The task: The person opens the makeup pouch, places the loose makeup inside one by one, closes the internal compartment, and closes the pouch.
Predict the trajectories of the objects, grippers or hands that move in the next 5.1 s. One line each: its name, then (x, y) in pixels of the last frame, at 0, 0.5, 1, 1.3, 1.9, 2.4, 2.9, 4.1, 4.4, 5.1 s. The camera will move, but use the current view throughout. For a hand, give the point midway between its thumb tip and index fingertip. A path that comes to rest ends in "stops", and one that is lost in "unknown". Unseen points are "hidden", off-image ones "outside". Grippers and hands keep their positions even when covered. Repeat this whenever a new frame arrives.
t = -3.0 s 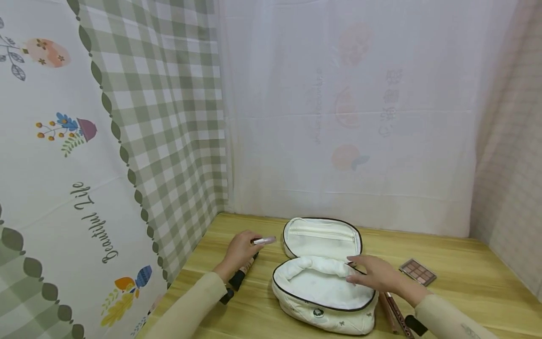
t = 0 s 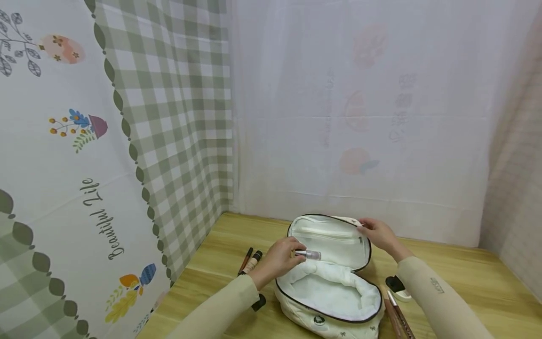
small pale pink lip gloss tube: (308, 254) (310, 249) (307, 246) (307, 245) (318, 247) (322, 245) (326, 243) (324, 250) (325, 254) (327, 263)
left hand: (312, 257) (314, 252) (312, 249) (312, 248) (324, 250) (328, 248) (331, 245) (331, 255) (328, 254) (325, 249)
right hand: (364, 228) (366, 235) (363, 234) (367, 236) stops

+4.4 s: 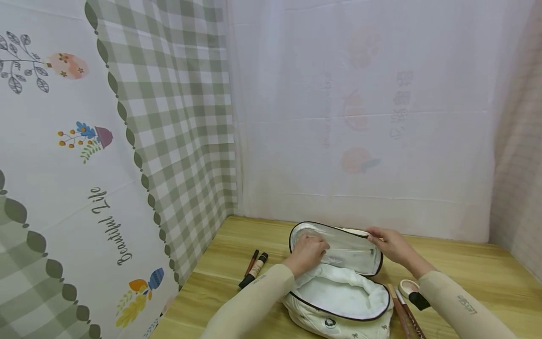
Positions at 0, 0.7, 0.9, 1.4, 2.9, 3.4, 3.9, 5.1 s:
left hand: (333, 253) (330, 248) (326, 245) (303, 238) (253, 258) (252, 261) (253, 265) (252, 272)

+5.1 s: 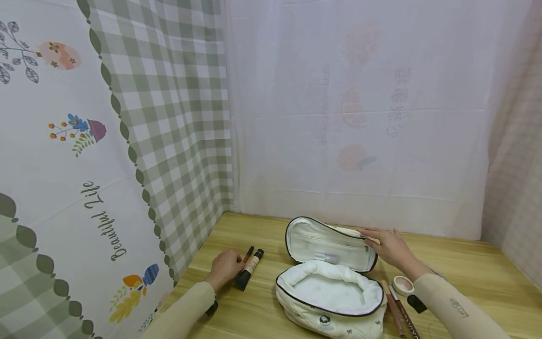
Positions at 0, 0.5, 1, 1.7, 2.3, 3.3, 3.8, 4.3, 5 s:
slim red lip pencil with black cap: (246, 258) (242, 257) (242, 257) (253, 240) (275, 236) (305, 235) (320, 236) (327, 238) (324, 254)
left hand: (248, 269) (242, 270) (241, 266) (253, 247) (275, 240) (305, 239) (319, 238) (326, 239) (326, 242)

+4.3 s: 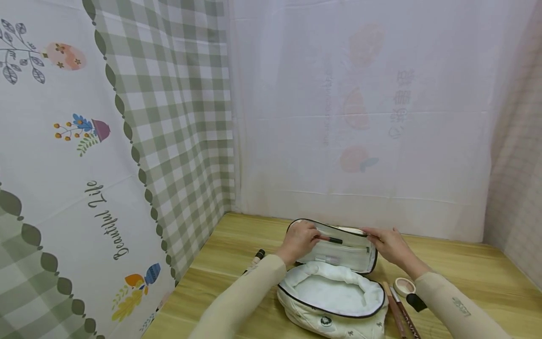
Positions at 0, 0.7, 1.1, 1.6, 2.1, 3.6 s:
slim red lip pencil with black cap: (328, 239) (325, 255) stops
left hand: (327, 240) (327, 243) (327, 241) (313, 227) (309, 227) (306, 230)
right hand: (371, 235) (371, 236) (372, 236) (371, 236) (372, 236) (397, 259)

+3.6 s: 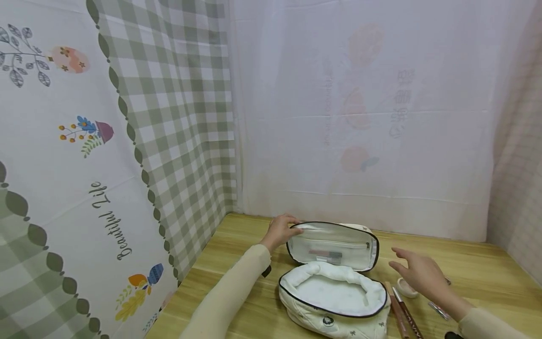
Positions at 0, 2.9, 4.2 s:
brown makeup brush with white tip: (407, 314) (413, 295) (360, 256)
right hand: (399, 258) (436, 315) (380, 263)

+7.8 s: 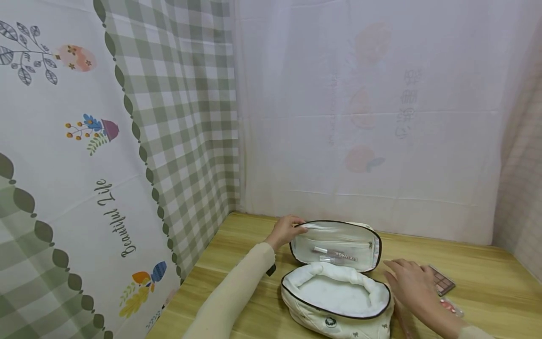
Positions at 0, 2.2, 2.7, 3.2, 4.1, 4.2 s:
pink makeup brush with peach tip: (401, 318) (403, 307) (406, 307) (403, 296) (395, 278) (392, 275)
right hand: (393, 271) (417, 323) (421, 322) (425, 314) (415, 292) (413, 289)

